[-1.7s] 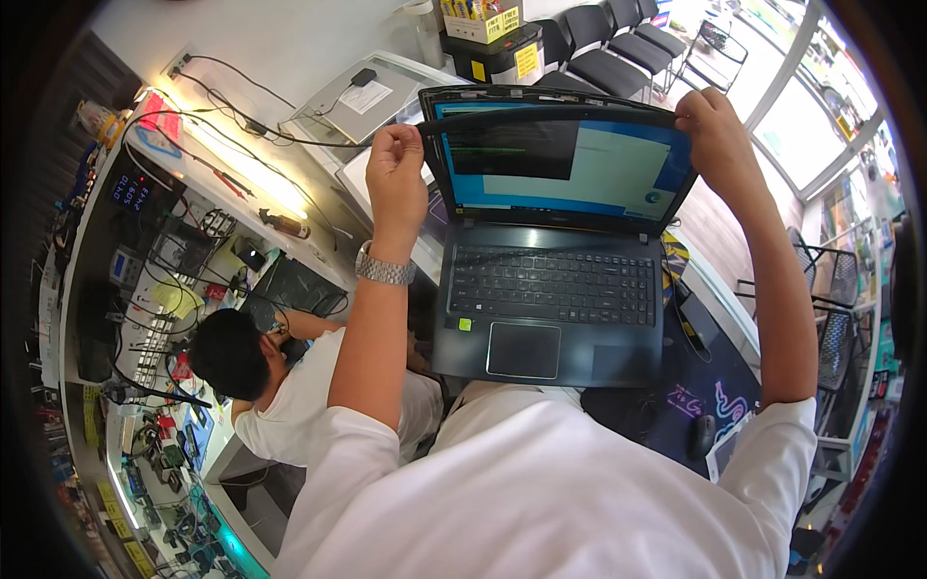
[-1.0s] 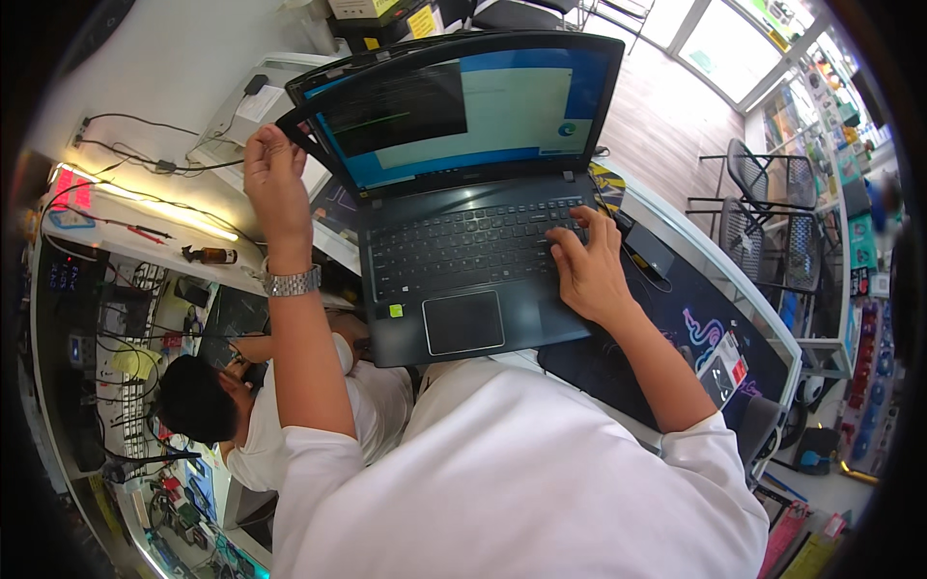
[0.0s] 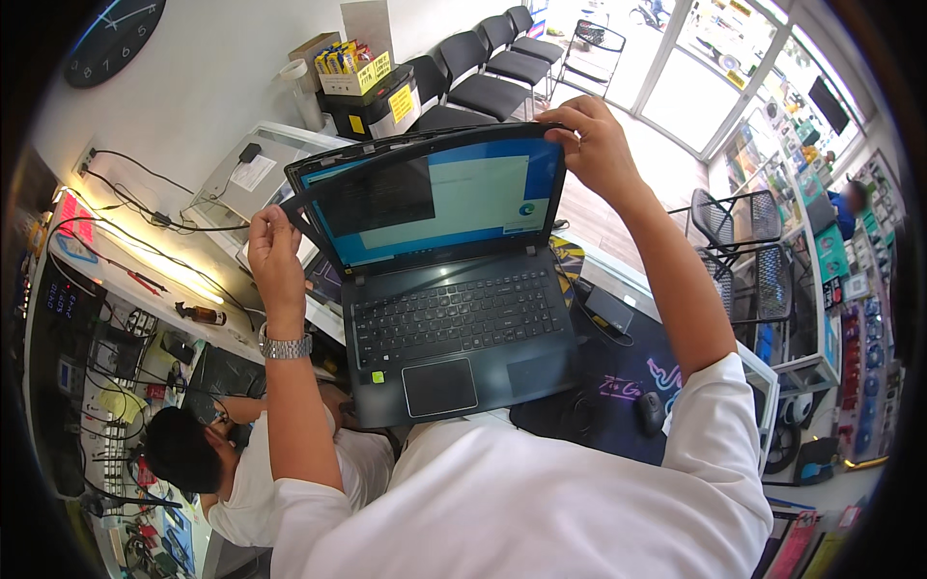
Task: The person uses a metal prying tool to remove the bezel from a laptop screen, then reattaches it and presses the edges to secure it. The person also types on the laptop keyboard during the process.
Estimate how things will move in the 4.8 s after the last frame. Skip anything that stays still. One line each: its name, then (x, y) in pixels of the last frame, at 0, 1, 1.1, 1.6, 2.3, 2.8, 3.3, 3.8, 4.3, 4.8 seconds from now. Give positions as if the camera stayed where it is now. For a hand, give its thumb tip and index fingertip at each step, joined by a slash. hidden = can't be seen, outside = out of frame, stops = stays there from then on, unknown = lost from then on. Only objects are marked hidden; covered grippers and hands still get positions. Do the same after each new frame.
black laptop screen bezel: (423, 149) (421, 155) (419, 151) (399, 157) (396, 155) (394, 164) (401, 159) (409, 157) stops
left hand: (273, 208)/(286, 217) (282, 200)/(286, 199) (310, 174)/(297, 157) (515, 145)/(508, 127) (514, 137)/(506, 135) (511, 140)/(506, 135) (512, 135)/(512, 131) (518, 140)/(506, 134) (507, 146)/(505, 139) (505, 138)/(501, 134)
right hand: (554, 136)/(542, 120) (540, 135)/(536, 124) (542, 131)/(538, 123) (528, 138)/(530, 126) (528, 140)/(525, 125) (533, 140)/(527, 123) (554, 139)/(550, 123) (556, 136)/(552, 125) (563, 137)/(558, 127) (554, 139)/(551, 126)

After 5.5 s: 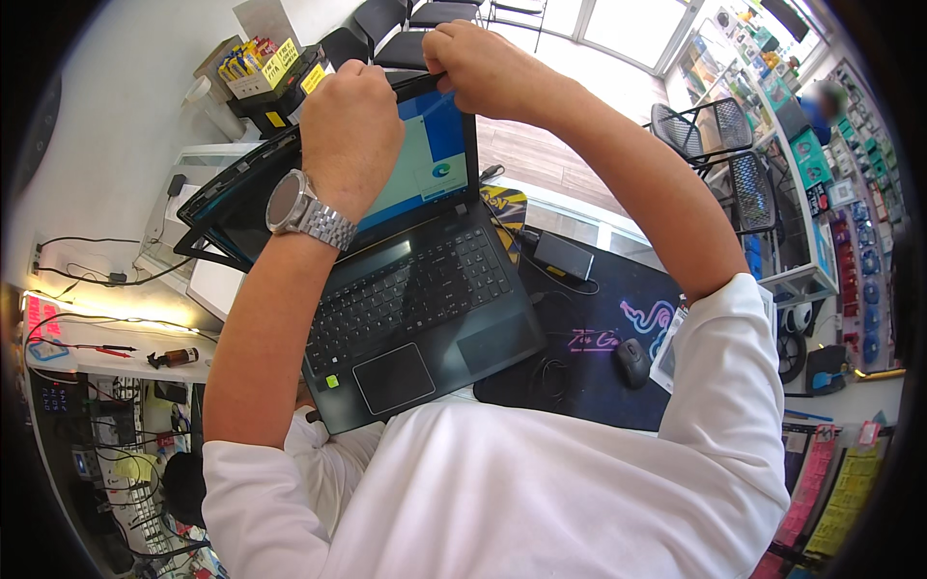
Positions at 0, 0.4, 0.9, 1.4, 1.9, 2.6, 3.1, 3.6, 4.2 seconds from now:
black laptop screen bezel: (291, 156) (305, 137) (313, 135) (314, 146) (310, 146) (294, 142) (294, 135) (250, 161) (171, 350)
left hand: (380, 102)/(376, 95) (432, 91)/(425, 80) (442, 86)/(429, 78) (429, 82)/(421, 83) (427, 84)/(418, 87) (420, 81)/(416, 75) (426, 98)/(396, 62) (347, 447)/(333, 445) (336, 528)/(340, 525)
right hand: (462, 79)/(440, 68) (457, 81)/(441, 65) (479, 73)/(464, 62) (476, 79)/(449, 69) (449, 90)/(448, 80) (449, 85)/(437, 71) (472, 78)/(463, 68) (369, 127)/(358, 120) (224, 402)/(206, 423)

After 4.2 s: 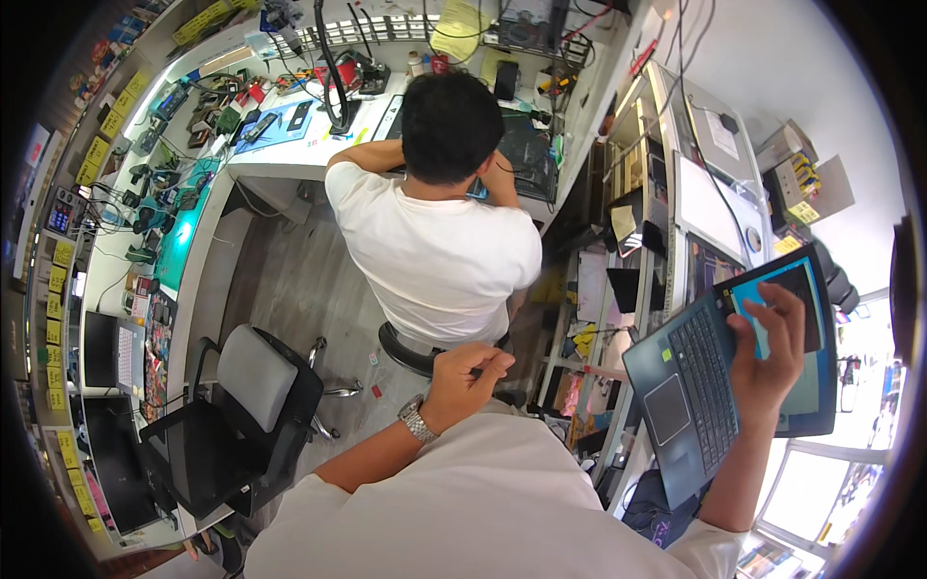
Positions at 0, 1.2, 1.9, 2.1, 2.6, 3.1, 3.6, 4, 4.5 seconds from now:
thin metal prying tool: hidden hidden hidden hidden hidden hidden hidden (250, 198) (294, 387)
left hand: (507, 359)/(505, 360) (283, 374)/(283, 397) (203, 320)/(201, 321) (199, 295)/(197, 298) (190, 231)/(189, 234) (193, 202)/(193, 203) (217, 161)/(220, 162) (248, 202)/(258, 199) (280, 372)/(279, 373)
right hand: (749, 318)/(751, 304) (306, 341)/(298, 334) (232, 216)/(232, 216) (254, 178)/(255, 175) (295, 105)/(299, 100) (300, 82)/(305, 75) (262, 126)/(267, 126) (257, 200)/(265, 201) (301, 401)/(300, 393)

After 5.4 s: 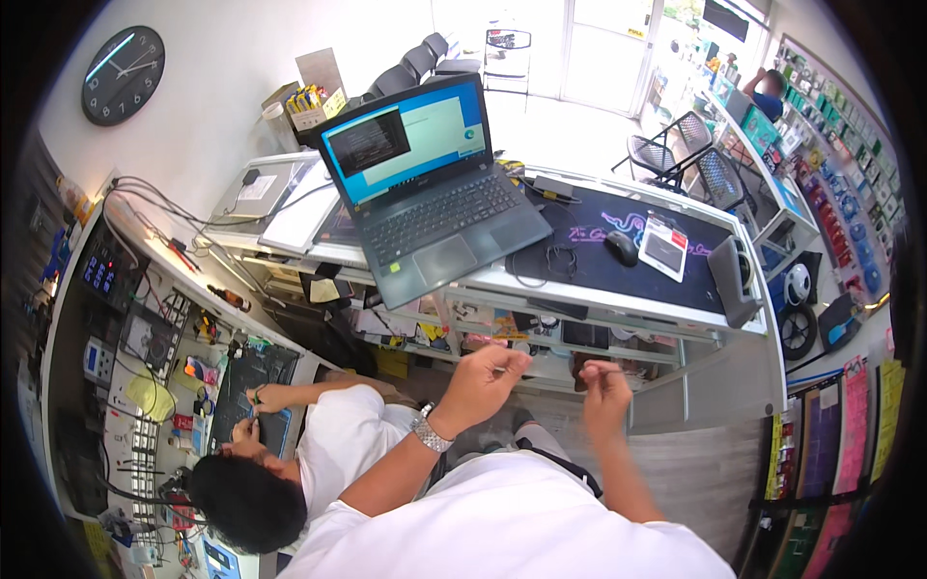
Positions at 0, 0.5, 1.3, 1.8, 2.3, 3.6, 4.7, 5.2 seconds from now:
thin metal prying tool: (616, 372) (605, 129) (517, 67) (509, 63) (507, 64) (472, 54) (477, 51) (468, 50)
left hand: (525, 360)/(525, 359) (511, 111)/(503, 96) (466, 77)/(460, 74) (458, 77)/(452, 76) (412, 85)/(409, 85) (456, 80)/(444, 83) stops
right hand: (589, 368)/(591, 365) (577, 138)/(582, 132) (489, 73)/(492, 71) (485, 67)/(486, 67) (485, 68)/(485, 68) (460, 68)/(461, 66) stops

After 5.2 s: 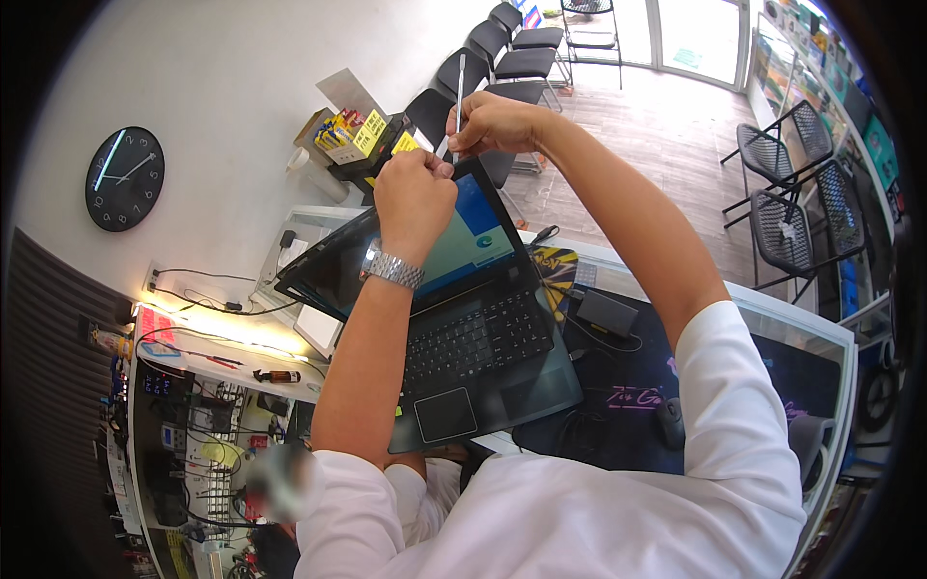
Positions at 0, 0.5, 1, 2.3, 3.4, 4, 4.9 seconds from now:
thin metal prying tool: (459, 107) (444, 115) (447, 112) (460, 149) (508, 73) (485, 111) (467, 98)
left hand: (444, 169)/(436, 175) (442, 168)/(435, 172) (449, 165)/(446, 169) (457, 164)/(448, 175) (460, 173)/(445, 169) (466, 170)/(443, 171) (484, 154)/(451, 157)
right hand: (449, 145)/(449, 139) (444, 153)/(444, 146) (452, 151)/(452, 141) (471, 151)/(462, 145) (480, 80)/(480, 114) (467, 131)/(471, 122) (461, 129)/(461, 127)

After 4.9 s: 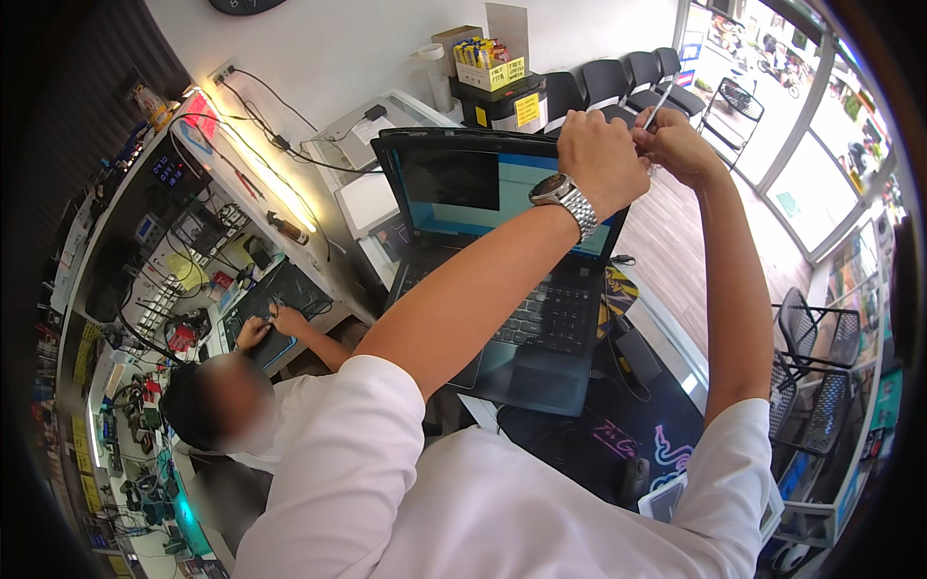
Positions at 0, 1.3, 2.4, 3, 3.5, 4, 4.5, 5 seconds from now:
thin metal prying tool: (653, 113) hidden hidden (626, 185) (627, 193) (613, 185) (609, 173) (607, 156)
left hand: (644, 164)/(614, 146) (639, 169)/(618, 158) (617, 169)/(605, 135) (607, 160)/(602, 155) (601, 159)/(600, 150) (597, 155)/(597, 150) stops
right hand: (631, 131)/(631, 129) (647, 158)/(639, 139) (620, 160)/(633, 148) (638, 172)/(623, 152) (631, 169)/(621, 150) (620, 169)/(619, 154) (622, 163)/(617, 153) (621, 159)/(621, 154)

